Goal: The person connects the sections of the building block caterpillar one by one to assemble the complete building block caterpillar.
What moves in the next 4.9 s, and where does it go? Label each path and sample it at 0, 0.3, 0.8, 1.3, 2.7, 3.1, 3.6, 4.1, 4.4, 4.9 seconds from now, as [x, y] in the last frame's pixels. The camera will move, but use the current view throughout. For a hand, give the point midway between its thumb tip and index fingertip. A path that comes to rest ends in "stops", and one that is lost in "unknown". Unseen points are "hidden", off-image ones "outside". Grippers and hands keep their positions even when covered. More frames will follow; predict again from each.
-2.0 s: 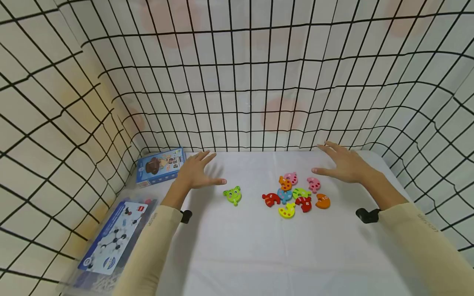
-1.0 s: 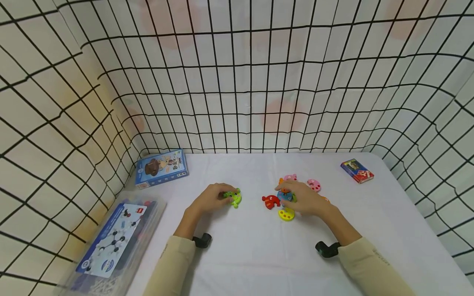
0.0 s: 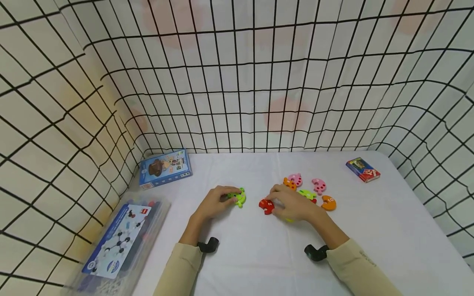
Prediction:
red caterpillar segment: [267, 206] [267, 207] [259, 203] [250, 205] [246, 206] [246, 206] [246, 206] [246, 206] [244, 205] [244, 201]
orange spotted caterpillar segment: [289, 183] [289, 183] [289, 183] [289, 183] [289, 183] [289, 183] [289, 183] [279, 182] [276, 184] [275, 187]
right hand: [271, 205] [269, 206] [260, 205] [250, 206] [249, 206] [274, 190] [293, 185] [280, 181] [277, 184] [275, 187]

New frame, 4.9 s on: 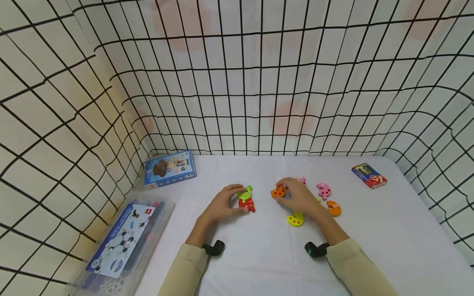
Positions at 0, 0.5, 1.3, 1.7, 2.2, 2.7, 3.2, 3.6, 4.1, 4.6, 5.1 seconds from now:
orange spotted caterpillar segment: [278, 192] [268, 201] [256, 207] stops
right hand: [279, 191] [269, 201] [257, 208] [257, 208] [258, 209] [276, 200] [295, 198] [301, 202] [300, 195] [300, 185] [300, 182]

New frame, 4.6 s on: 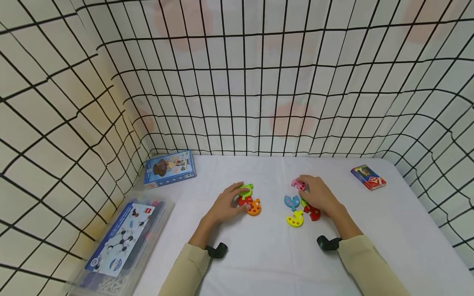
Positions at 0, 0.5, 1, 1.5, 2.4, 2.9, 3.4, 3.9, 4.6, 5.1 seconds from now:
pink spotted caterpillar segment: [298, 184] [299, 182] [286, 186] [265, 192] [261, 200] stops
right hand: [300, 185] [300, 183] [286, 186] [264, 194] [262, 203] [264, 201] [289, 196] [297, 201] stops

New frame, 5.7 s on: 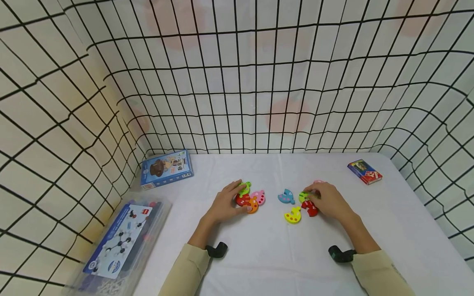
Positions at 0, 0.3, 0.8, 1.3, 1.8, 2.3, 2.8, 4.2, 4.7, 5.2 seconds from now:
lime green caterpillar segment: [304, 197] [304, 197] [306, 193] [304, 193] [292, 187] [269, 189] [266, 191] stops
right hand: [308, 195] [306, 194] [306, 194] [305, 193] [293, 187] [270, 190] [266, 193] [289, 193] stops

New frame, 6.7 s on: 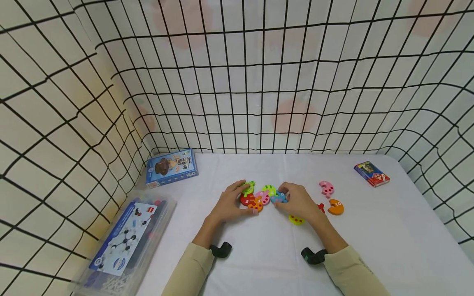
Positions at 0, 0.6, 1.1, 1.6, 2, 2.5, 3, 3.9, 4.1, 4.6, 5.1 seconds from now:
yellow caterpillar segment: [296, 220] [296, 220] [296, 220] [298, 215] [299, 214] [291, 204] [285, 201] [285, 202] stops
right hand: [279, 197] [279, 198] [292, 201] [299, 215] [300, 215] [294, 204] [287, 201] [286, 203] [286, 203] [291, 202] [311, 203]

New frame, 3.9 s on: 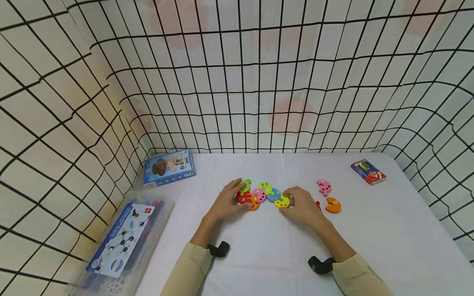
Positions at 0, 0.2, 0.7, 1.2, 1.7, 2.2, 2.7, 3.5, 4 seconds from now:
red caterpillar segment: [318, 205] [318, 205] [318, 205] [318, 205] [319, 210] [317, 207] [312, 202] [292, 194] [290, 195]
right hand: [284, 202] [284, 202] [289, 201] [309, 202] [315, 210] [314, 209] [311, 203] [293, 197] [292, 198]

